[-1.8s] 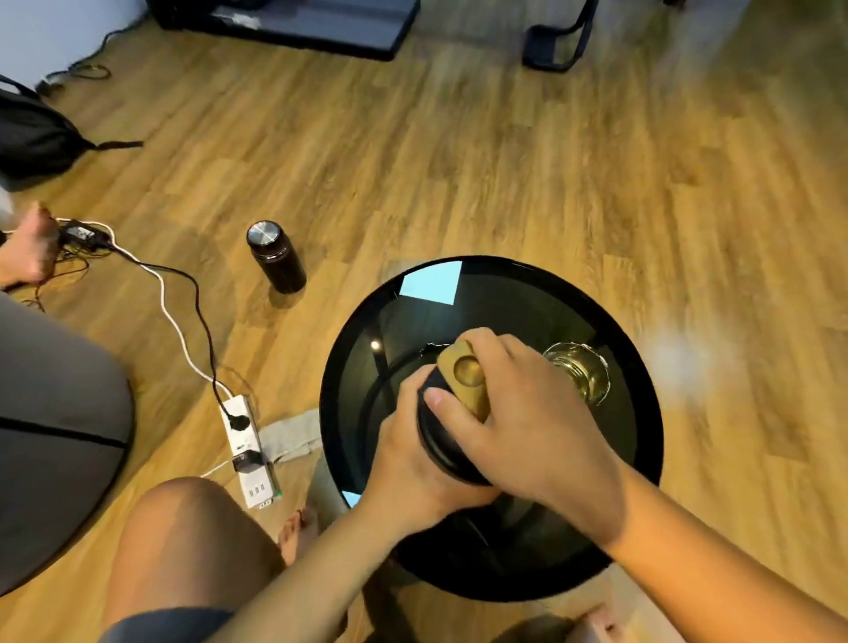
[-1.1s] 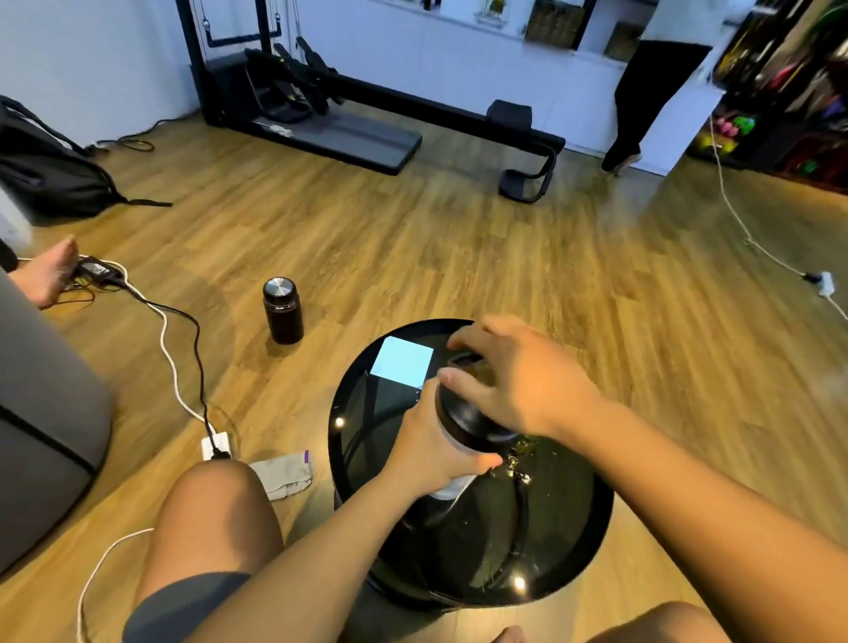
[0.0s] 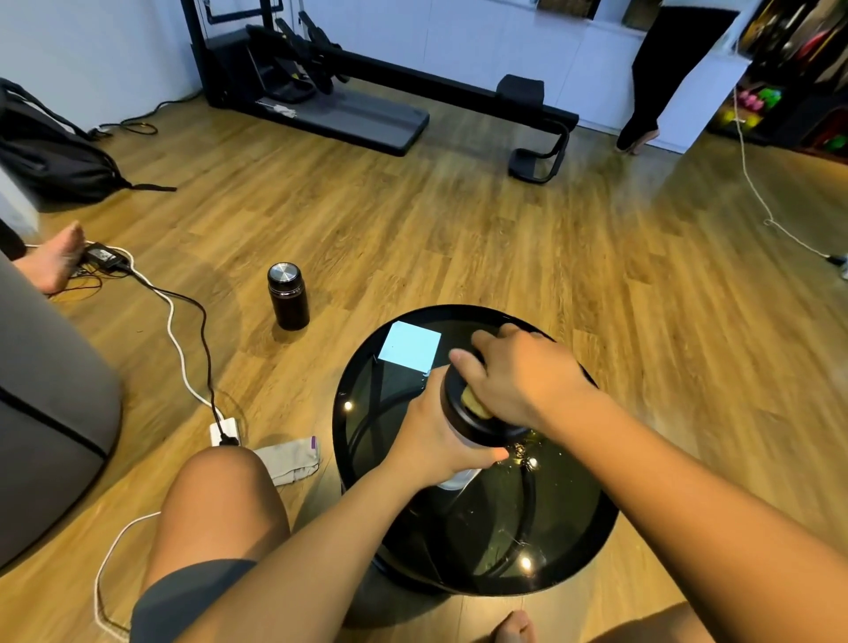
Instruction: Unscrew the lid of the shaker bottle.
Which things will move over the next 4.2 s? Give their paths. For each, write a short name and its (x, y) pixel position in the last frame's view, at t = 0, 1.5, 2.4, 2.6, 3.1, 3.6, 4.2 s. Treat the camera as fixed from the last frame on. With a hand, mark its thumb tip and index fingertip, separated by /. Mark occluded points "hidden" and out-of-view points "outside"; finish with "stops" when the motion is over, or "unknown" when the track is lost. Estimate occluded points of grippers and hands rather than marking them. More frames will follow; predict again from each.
right hand: (457, 353)/(471, 346) (471, 354)/(486, 355) (437, 372)/(440, 366) (439, 379)/(461, 361) (449, 355)/(471, 336) (456, 363)/(476, 347) (445, 380)/(452, 372)

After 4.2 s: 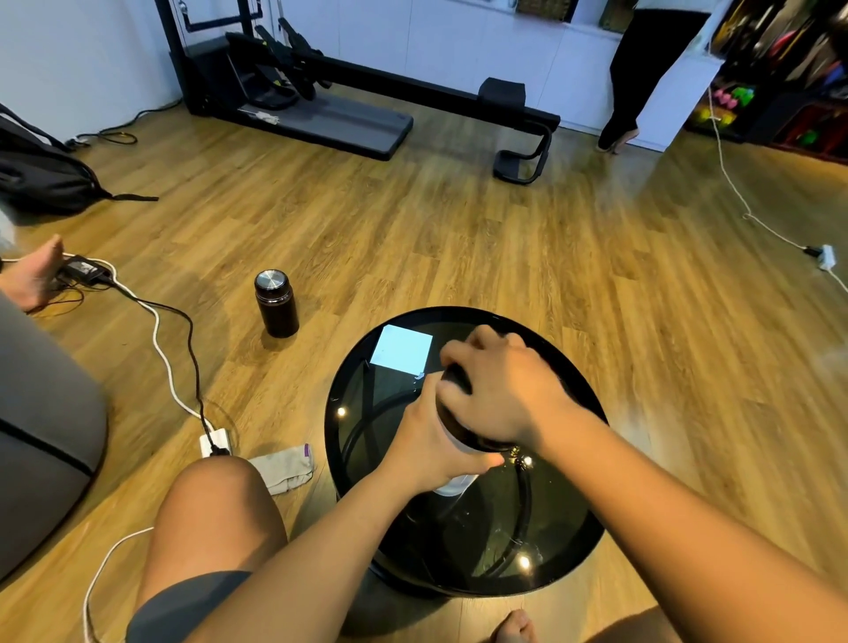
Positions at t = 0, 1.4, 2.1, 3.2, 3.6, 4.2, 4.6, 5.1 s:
left hand: (498, 459)/(459, 385) (497, 456)/(465, 383) (490, 453)/(463, 382) (499, 460)/(472, 389) (498, 464)/(463, 388) (498, 463)/(472, 393) (502, 465)/(479, 400) (491, 460)/(466, 401)
right hand: (435, 382)/(442, 374) (438, 365)/(464, 355) (392, 401)/(411, 404) (419, 374)/(430, 371) (448, 399)/(437, 382) (440, 408)/(424, 385) (418, 400)/(429, 409) (401, 430)/(420, 428)

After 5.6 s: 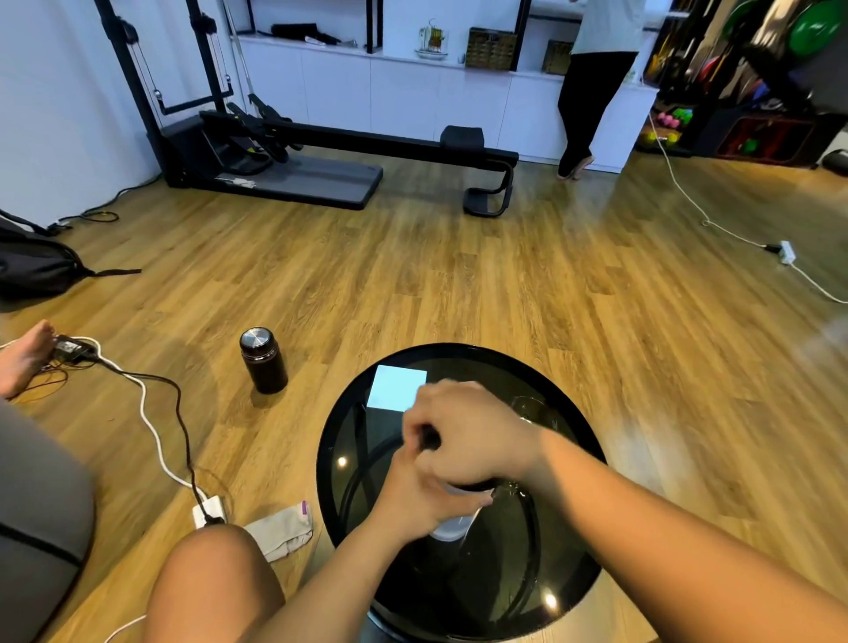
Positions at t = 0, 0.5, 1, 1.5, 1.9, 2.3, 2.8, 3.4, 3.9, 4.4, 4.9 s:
left hand: (486, 503)/(459, 440) (492, 500)/(456, 435) (490, 496)/(454, 423) (486, 492)/(457, 431) (490, 497)/(443, 420) (490, 503)/(451, 422) (493, 495)/(458, 429) (461, 498)/(443, 465) (480, 494)/(471, 442) (493, 501)/(457, 434) (490, 504)/(455, 435)
right hand: (414, 455)/(407, 454) (395, 451)/(404, 453) (388, 441)/(403, 425) (381, 459)/(397, 452) (392, 443)/(402, 409) (428, 415)/(448, 404) (391, 435)/(423, 430) (366, 462)/(408, 466) (367, 478)/(409, 475) (388, 462)/(419, 460) (402, 452)/(422, 450)

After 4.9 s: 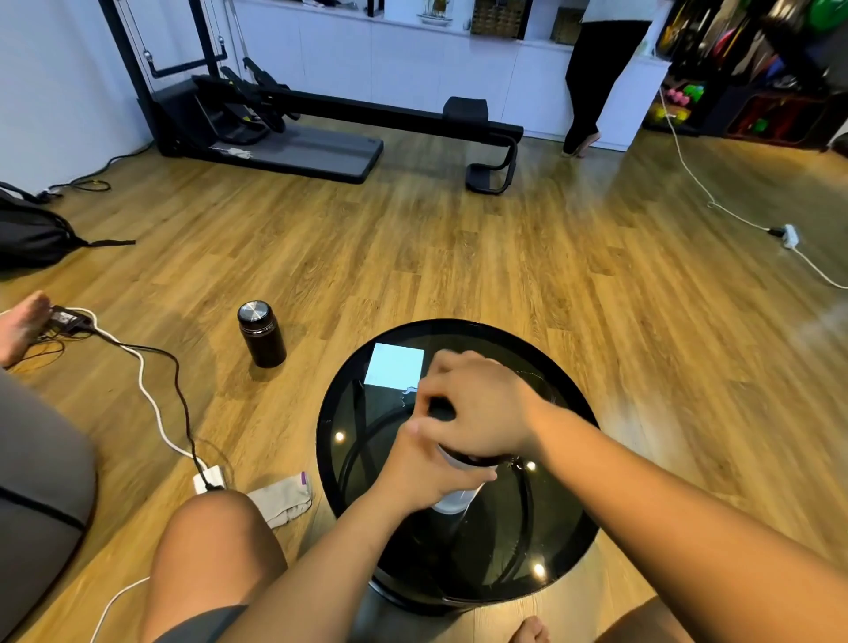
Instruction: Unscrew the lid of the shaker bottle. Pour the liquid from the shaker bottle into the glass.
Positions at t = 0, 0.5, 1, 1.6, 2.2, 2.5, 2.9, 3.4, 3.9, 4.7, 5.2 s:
translucent plastic shaker bottle: (454, 475) (456, 474) (471, 445) (465, 436) (495, 393) (485, 383) (469, 373) (465, 364) (464, 360) (463, 356) (461, 353)
black shaker lid with gold flip cap: (468, 422) (469, 419) (607, 406) (571, 480) stops
left hand: (488, 474)/(455, 407) (492, 478)/(455, 398) (498, 474)/(456, 394) (493, 465)/(442, 394) (514, 423)/(509, 341) (497, 419)/(525, 353) (490, 411)/(507, 351) (484, 406)/(507, 345) (486, 401)/(507, 335) stops
right hand: (403, 420)/(423, 420) (449, 466)/(429, 382) (602, 414)/(603, 360) (602, 469)/(568, 458) (605, 462)/(567, 457) stops

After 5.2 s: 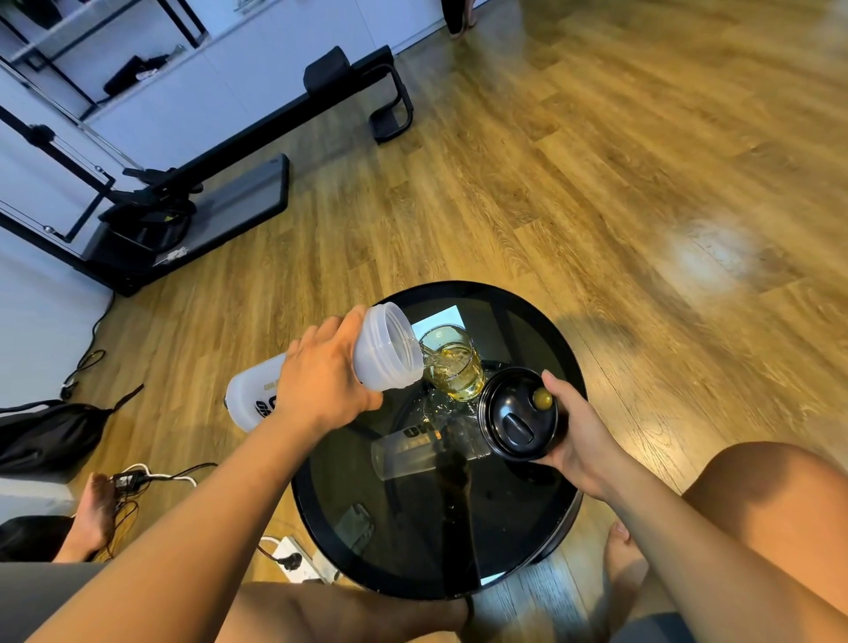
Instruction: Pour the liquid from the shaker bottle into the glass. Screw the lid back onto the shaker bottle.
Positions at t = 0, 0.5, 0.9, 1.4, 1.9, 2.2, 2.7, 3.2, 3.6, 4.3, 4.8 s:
translucent plastic shaker bottle: (327, 369) (324, 365) (320, 361) (308, 327) (321, 304) (313, 321) (332, 358) (370, 426) (377, 437) (370, 473) (376, 476)
black shaker lid with gold flip cap: (522, 415) (522, 414) (520, 415) (520, 415) (520, 415) (519, 415) (519, 417) (517, 425) (472, 405) (316, 441) (322, 432)
left hand: (377, 398)/(368, 316) (375, 395)/(367, 311) (371, 392)/(369, 308) (359, 372)/(373, 293) (364, 352)/(396, 292) (370, 363)/(388, 292) (381, 386)/(369, 308) (401, 432)/(336, 389) (414, 451)/(340, 407) (399, 471)/(340, 402) (402, 458)/(341, 404)
right hand: (537, 381)/(515, 389) (536, 380)/(515, 389) (535, 381)/(513, 389) (537, 382)/(514, 390) (535, 382)/(516, 389) (535, 383)/(515, 390) (534, 384)/(516, 391) (528, 393)/(511, 401) (459, 393)/(467, 369) (331, 501)/(281, 415) (290, 476)/(311, 400)

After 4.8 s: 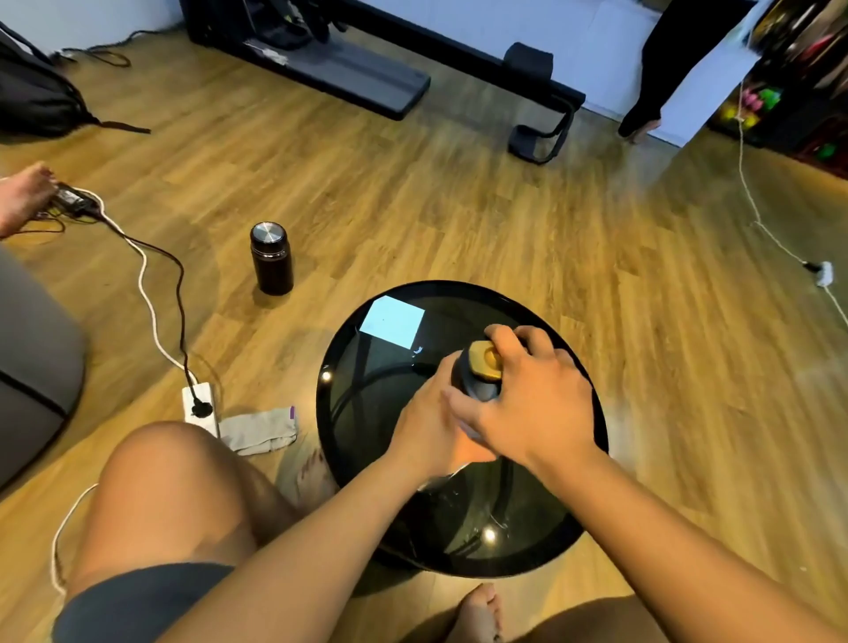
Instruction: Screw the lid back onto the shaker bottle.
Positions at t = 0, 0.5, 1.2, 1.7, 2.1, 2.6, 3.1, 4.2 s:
left hand: (506, 441)/(477, 358) (509, 441)/(478, 344) (515, 443)/(473, 347) (514, 439)/(479, 349) (505, 439)/(477, 348) (501, 408)/(475, 353) (509, 442)/(466, 353) (508, 439)/(455, 361)
right hand: (447, 389)/(486, 342) (462, 392)/(469, 339) (502, 355)/(543, 406) (493, 353)/(506, 335) (505, 361)/(527, 373) (469, 368)/(518, 340) (478, 354)/(521, 325) (448, 369)/(495, 331)

